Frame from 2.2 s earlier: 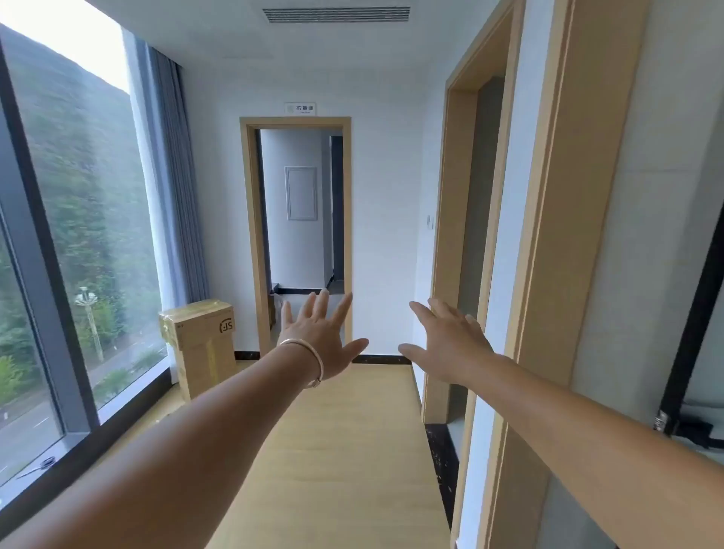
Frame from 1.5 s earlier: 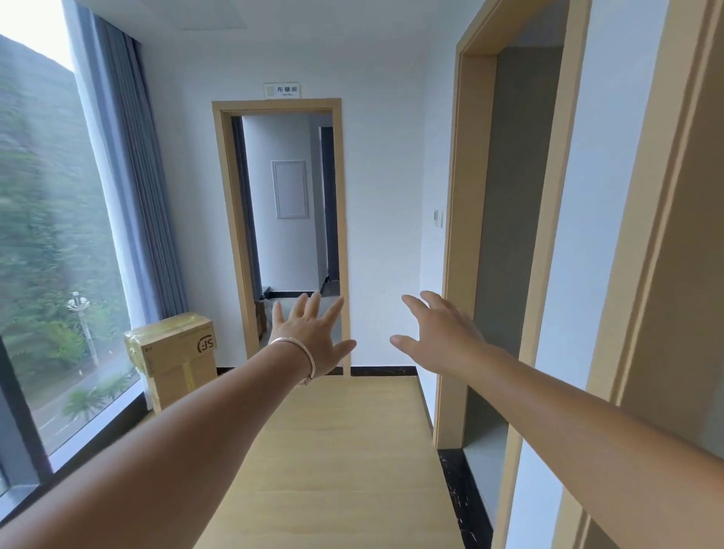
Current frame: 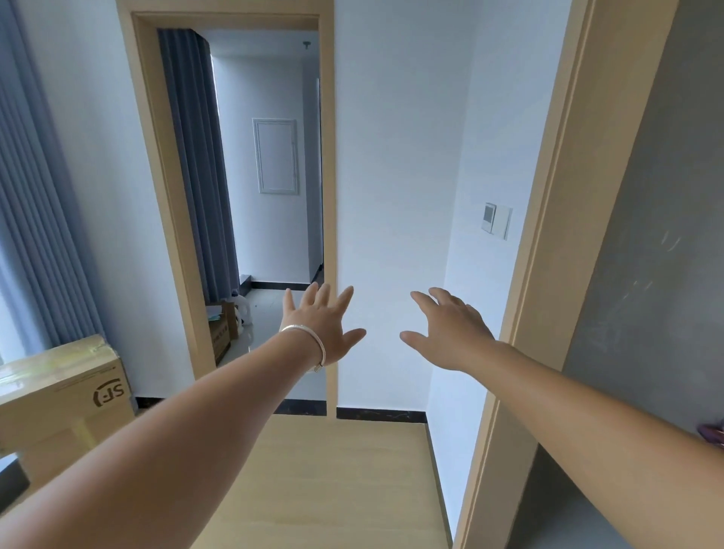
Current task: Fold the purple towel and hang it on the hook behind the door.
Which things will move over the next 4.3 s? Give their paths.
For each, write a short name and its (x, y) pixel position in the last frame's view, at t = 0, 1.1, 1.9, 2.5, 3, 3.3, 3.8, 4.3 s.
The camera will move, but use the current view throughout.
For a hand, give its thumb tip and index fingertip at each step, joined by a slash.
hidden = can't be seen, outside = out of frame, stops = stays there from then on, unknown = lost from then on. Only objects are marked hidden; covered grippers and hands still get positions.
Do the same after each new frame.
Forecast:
left hand: (364, 325)/(350, 280) (339, 244)/(331, 226) (192, 253)/(174, 238) (47, 281)/(6, 269) outside outside outside outside
right hand: (403, 329)/(416, 289) (359, 245)/(363, 229) (213, 248)/(208, 234) (77, 269)/(56, 256) outside outside outside outside

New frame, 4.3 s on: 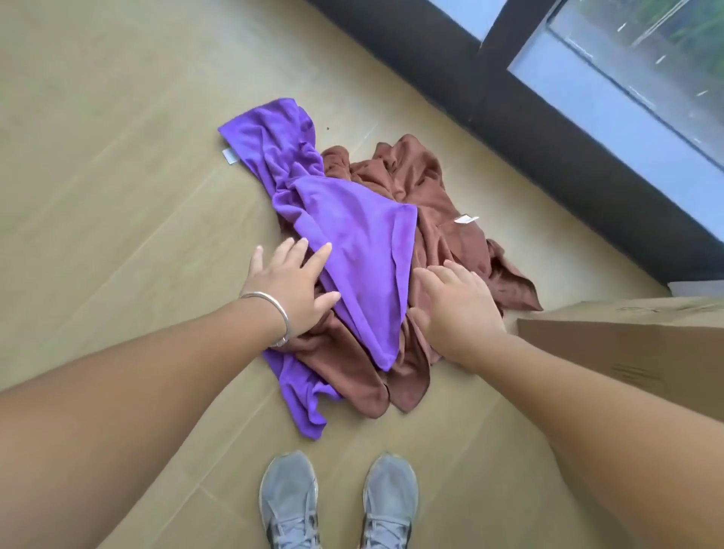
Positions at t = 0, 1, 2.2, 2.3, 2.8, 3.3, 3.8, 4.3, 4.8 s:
left hand: (337, 288)/(326, 237) (398, 212)/(399, 191) unknown
right hand: (411, 306)/(414, 268) (416, 220)/(412, 219) unknown

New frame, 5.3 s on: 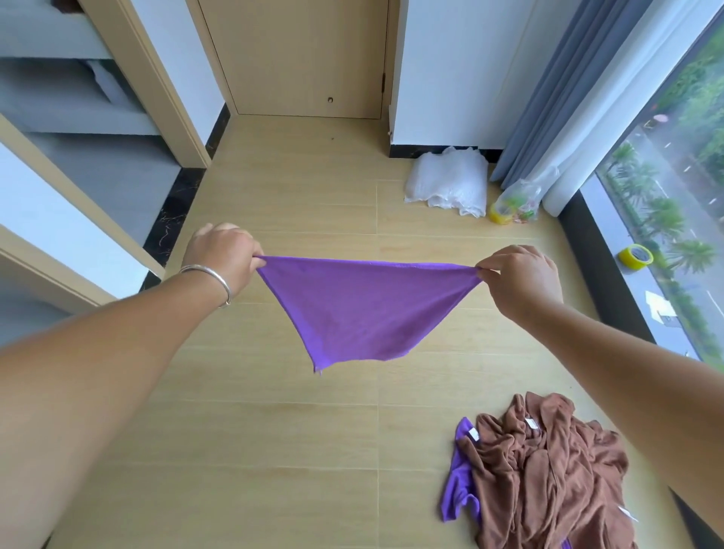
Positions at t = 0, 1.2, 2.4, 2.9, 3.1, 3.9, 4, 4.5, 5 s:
purple towel: (362, 306) (367, 496) (369, 462) (368, 451) (367, 427) (367, 428) (367, 428) (366, 436) (366, 442)
left hand: (262, 252)/(260, 258) outside (326, 405)/(322, 394) (353, 442)/(350, 420) (354, 418)/(351, 396) (334, 484)/(339, 467) (328, 484)/(336, 470) (315, 469)/(319, 452) (311, 422)/(317, 403)
right hand: (482, 266)/(475, 266) outside (413, 402)/(416, 392) (386, 442)/(387, 421) (384, 420)/(386, 399) (393, 491)/(389, 466) (396, 486)/(391, 468) (402, 468)/(401, 451) (420, 426)/(417, 407)

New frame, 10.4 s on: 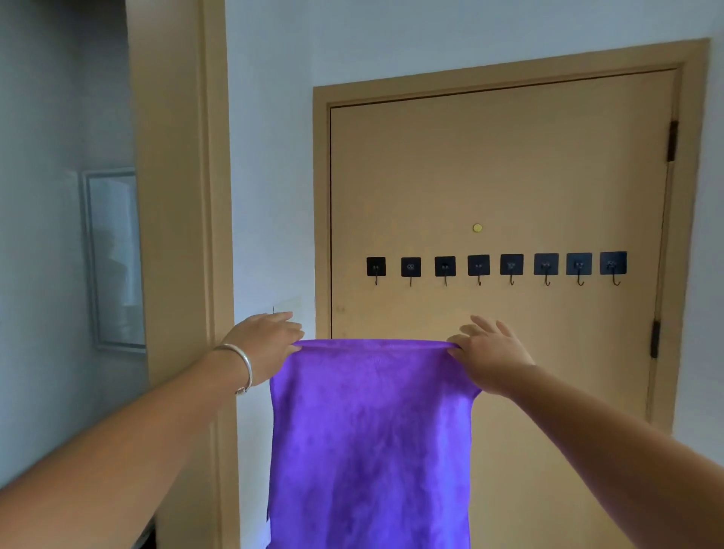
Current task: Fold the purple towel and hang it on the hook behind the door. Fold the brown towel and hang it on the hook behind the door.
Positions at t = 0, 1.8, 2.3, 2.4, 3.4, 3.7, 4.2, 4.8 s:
purple towel: (371, 447) (367, 305) (370, 320) (370, 323) (380, 295) (380, 295) hidden hidden
left hand: (299, 337)/(302, 331) (343, 280)/(357, 268) (354, 310)/(364, 297) (360, 314)/(366, 310) (433, 274)/(433, 255) (499, 290)/(502, 269) (639, 340)/(664, 316) outside
right hand: (452, 346)/(447, 339) (400, 282)/(387, 273) (388, 305)/(386, 294) (384, 309)/(383, 301) (464, 279)/(469, 267) (533, 299)/(544, 286) (705, 365)/outside unknown

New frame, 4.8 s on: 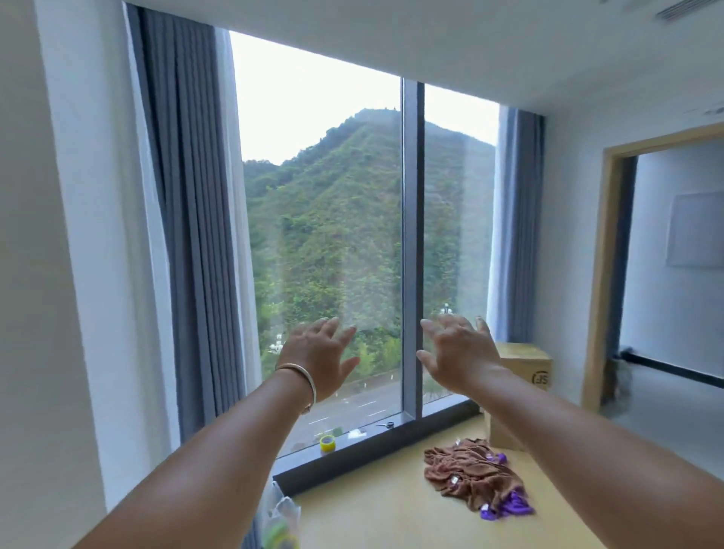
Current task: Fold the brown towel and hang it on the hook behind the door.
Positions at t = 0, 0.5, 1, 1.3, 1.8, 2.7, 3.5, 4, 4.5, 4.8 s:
left hand: (360, 352)/(355, 317) (559, 350)/(552, 313) (697, 365)/(691, 327) (712, 340)/(709, 309) (722, 327)/(718, 303) outside outside (628, 285)/(618, 275) (571, 291)/(558, 282) (534, 294)/(522, 286)
right hand: (415, 348)/(420, 315) (637, 358)/(646, 326) outside outside outside outside outside (651, 285)/(646, 277) (584, 289)/(576, 281) (545, 291)/(535, 283)

